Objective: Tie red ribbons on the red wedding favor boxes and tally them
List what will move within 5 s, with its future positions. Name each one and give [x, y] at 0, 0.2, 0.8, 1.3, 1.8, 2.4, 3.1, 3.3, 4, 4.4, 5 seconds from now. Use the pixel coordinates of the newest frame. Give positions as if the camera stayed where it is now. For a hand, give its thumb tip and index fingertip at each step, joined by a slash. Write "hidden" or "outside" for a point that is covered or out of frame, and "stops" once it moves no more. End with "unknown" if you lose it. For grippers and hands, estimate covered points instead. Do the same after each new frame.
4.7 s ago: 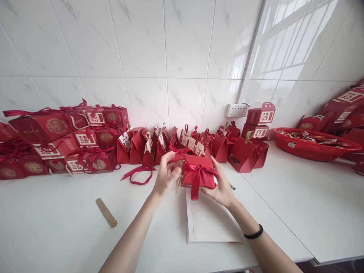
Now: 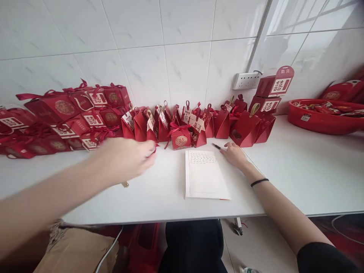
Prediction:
red favor box with ribbon bow: [181, 137] [181, 137] [181, 137] [181, 137] [181, 137] [181, 137] [181, 137] [181, 137] [175, 137] [186, 145] [184, 151]
black and clear pen: [220, 149] [223, 146] [200, 143] [204, 145] [206, 147] [205, 146] [216, 149] [206, 150] stops
left hand: [163, 151]/[159, 151] [197, 156]/[198, 150] [197, 171]/[192, 161] [200, 171]/[197, 160] [200, 171]/[197, 160] [200, 172]/[197, 160] [199, 172]/[196, 160] [199, 172]/[196, 160] [167, 148]/[168, 146] [170, 141]/[172, 139] [178, 151]/[176, 137]
right hand: [222, 149]/[224, 146] [225, 150]/[220, 143] [205, 146]/[210, 155] [203, 152]/[208, 158] [204, 158]/[211, 162] [205, 158]/[212, 162] [222, 148]/[217, 144] [215, 144]/[211, 138] [175, 137]/[183, 122] [182, 154]/[193, 135] [187, 161]/[193, 135]

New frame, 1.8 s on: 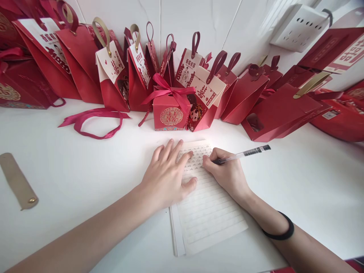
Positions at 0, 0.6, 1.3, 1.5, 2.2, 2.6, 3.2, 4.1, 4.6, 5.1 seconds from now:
red favor box with ribbon bow: [171, 110] [171, 110] [171, 110] [171, 110] [158, 109] [180, 132] [173, 143] [172, 141] [169, 133] [171, 138]
black and clear pen: [237, 155] [238, 154] [260, 164] [274, 193] stops
white lined notepad: [205, 197] [205, 198] [211, 218] [211, 243] stops
left hand: [194, 177]/[190, 155] [194, 178]/[190, 155] [192, 180]/[190, 155] [193, 180]/[189, 156] [139, 128]/[141, 125] [144, 119]/[151, 113] [160, 146]/[161, 109] [174, 148]/[157, 116] [168, 132]/[144, 118] [172, 138]/[148, 120]
right hand: [205, 157]/[217, 167] [207, 157]/[218, 167] [234, 142]/[225, 135] [230, 137]/[225, 123] [157, 110]/[180, 78] [169, 154]/[210, 116] [176, 167]/[206, 114] [185, 164]/[194, 121] [177, 171]/[183, 194] [154, 184]/[167, 199]

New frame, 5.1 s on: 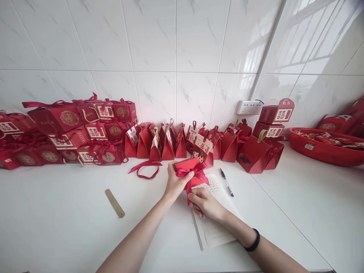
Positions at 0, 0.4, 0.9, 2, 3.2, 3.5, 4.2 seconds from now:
left hand: [191, 171]/[179, 163] [191, 171]/[179, 163] [191, 171]/[181, 163] [195, 174]/[184, 163] [182, 168]/[184, 172] [182, 168]/[185, 171] [185, 169]/[185, 173]
right hand: [186, 196]/[193, 205] [187, 207]/[197, 213] [201, 177]/[211, 186] [207, 173]/[210, 173] [206, 167]/[209, 173] [207, 167]/[209, 173] [198, 189]/[207, 156]

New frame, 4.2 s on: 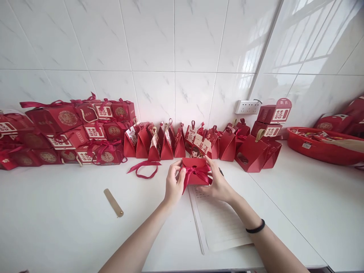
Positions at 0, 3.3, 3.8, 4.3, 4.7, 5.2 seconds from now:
red favor box with ribbon bow: [196, 171] hidden outside hidden hidden hidden
black and clear pen: [221, 172] hidden [203, 188] [220, 177] [227, 174] [229, 172]
white lined notepad: [217, 215] [217, 215] [217, 215] [217, 215] [215, 215] [212, 226]
left hand: [183, 169]/[184, 173] outside unknown

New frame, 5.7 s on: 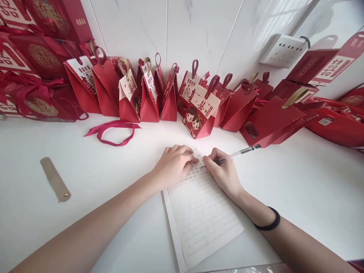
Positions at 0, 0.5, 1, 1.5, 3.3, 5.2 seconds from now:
red favor box with ribbon bow: [50, 103] [50, 103] [50, 103] [50, 103] [37, 103] [176, 138]
black and clear pen: [231, 155] [221, 160] [220, 159] [250, 146] [240, 201] [240, 201]
white lined notepad: [199, 209] [201, 212] [201, 212] hidden [206, 254] [206, 254]
left hand: [190, 163]/[198, 163] [200, 167]/[197, 164] [201, 167]/[197, 163] [197, 166]/[197, 165] [50, 109]/outside [175, 139]/[162, 120]
right hand: [204, 157]/[214, 166] [204, 165]/[213, 170] [204, 165]/[214, 171] [221, 140]/[224, 150] [223, 143]/[218, 143] [192, 150]/[183, 144]

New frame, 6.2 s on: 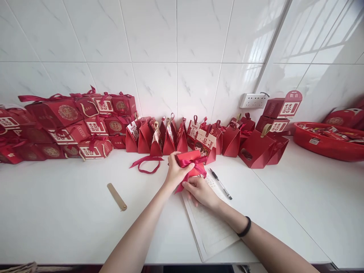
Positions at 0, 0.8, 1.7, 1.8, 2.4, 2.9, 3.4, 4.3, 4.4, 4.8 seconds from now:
left hand: [192, 164]/[181, 154] [192, 164]/[181, 155] [192, 165]/[181, 155] [192, 165]/[181, 155] [193, 165]/[183, 154] [191, 164]/[185, 153] [186, 160]/[185, 164] [184, 158]/[183, 164] [184, 158]/[182, 164] [184, 162]/[183, 163]
right hand: [181, 182]/[190, 195] [202, 173]/[210, 180] [196, 178]/[205, 188] [191, 182]/[200, 192] [192, 173]/[198, 186] [203, 160]/[205, 164] [205, 159]/[207, 166] [200, 167]/[207, 168] stops

